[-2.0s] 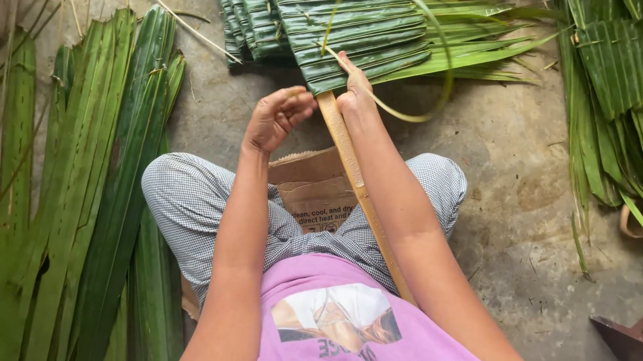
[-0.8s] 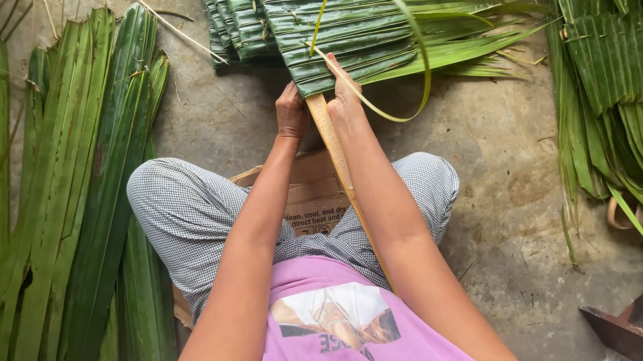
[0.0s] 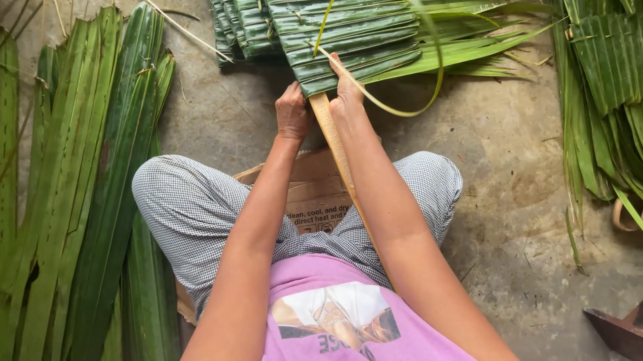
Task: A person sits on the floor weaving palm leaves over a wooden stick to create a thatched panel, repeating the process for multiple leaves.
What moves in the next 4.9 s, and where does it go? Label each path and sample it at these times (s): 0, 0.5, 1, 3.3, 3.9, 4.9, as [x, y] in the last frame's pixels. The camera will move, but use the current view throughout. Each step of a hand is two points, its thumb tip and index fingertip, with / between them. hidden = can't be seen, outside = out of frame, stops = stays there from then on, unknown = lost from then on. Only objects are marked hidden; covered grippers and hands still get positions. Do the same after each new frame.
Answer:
thin yellow-green stitching strip: [438, 86] [424, 94] [421, 84] [328, 30] [331, 29] [362, 54]
left hand: [310, 92]/[310, 95] [317, 93]/[316, 98] [286, 78]/[289, 71] [302, 6]/[288, 13] [335, 70]/[333, 79] [353, 122]/[366, 125]
right hand: [328, 56]/[334, 55] [329, 54]/[332, 64] [329, 53]/[331, 62] [325, 55]/[333, 71] stops

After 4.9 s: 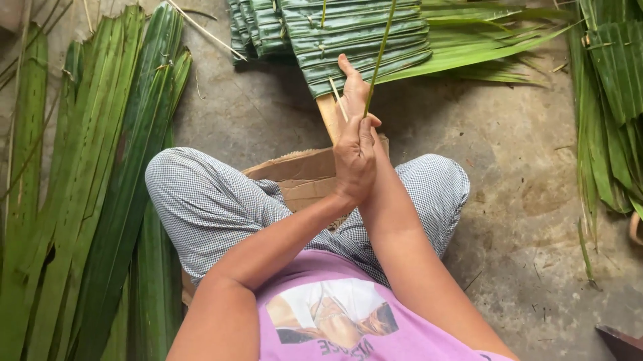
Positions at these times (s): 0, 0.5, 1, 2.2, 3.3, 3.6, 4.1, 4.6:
thatched palm panel on wooden stick: [352, 44] [350, 41] [356, 36] [364, 40] stops
thin yellow-green stitching strip: [380, 58] [399, 66] [404, 52] [430, 38] stops
long dark green palm leaf: [125, 199] [125, 199] [125, 199] [125, 199] [120, 185] [91, 197] [207, 116] [208, 118]
left hand: [370, 124]/[382, 127] [376, 133]/[389, 136] [383, 131]/[384, 102] [147, 143]/[141, 137] [137, 149]/[123, 139] [194, 162]/[188, 145] [318, 144]/[324, 128] [268, 134]/[276, 98]
right hand: [340, 54]/[348, 71] [339, 56]/[349, 75] [345, 53]/[365, 99] [379, 102]/[377, 104] [383, 102]/[378, 103] [383, 101]/[379, 102] [385, 101]/[381, 102] [369, 127]/[355, 143]

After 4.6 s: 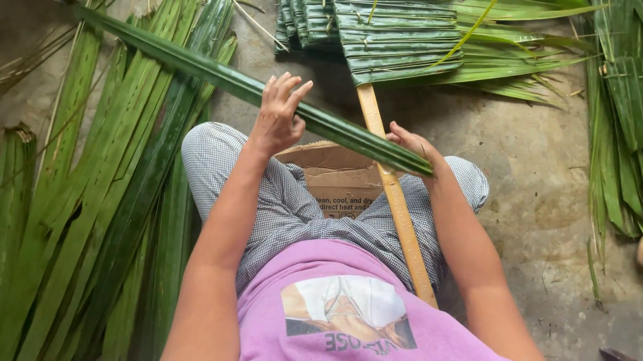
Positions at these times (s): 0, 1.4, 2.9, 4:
thatched palm panel on wooden stick: [397, 42] [381, 15] stops
long dark green palm leaf: [251, 90] [219, 81] [262, 68] [260, 67]
long dark green palm leaf: hidden hidden [123, 205] [91, 150]
left hand: [299, 117]/[313, 82] [326, 127]/[308, 91] [151, 121]/[128, 116] [84, 140]/[87, 140]
right hand: [393, 124]/[377, 139] [359, 116]/[357, 127] [378, 124]/[371, 101] [383, 115]/[377, 100]

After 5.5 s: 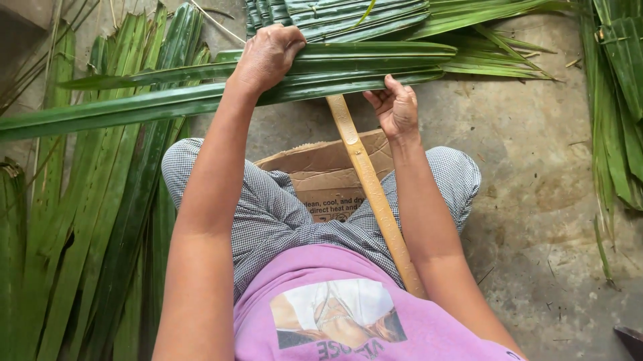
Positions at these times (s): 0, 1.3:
long dark green palm leaf: [266, 62] [261, 84]
long dark green palm leaf: [211, 98] [229, 110]
left hand: [303, 42]/[301, 45] [296, 65]/[296, 65]

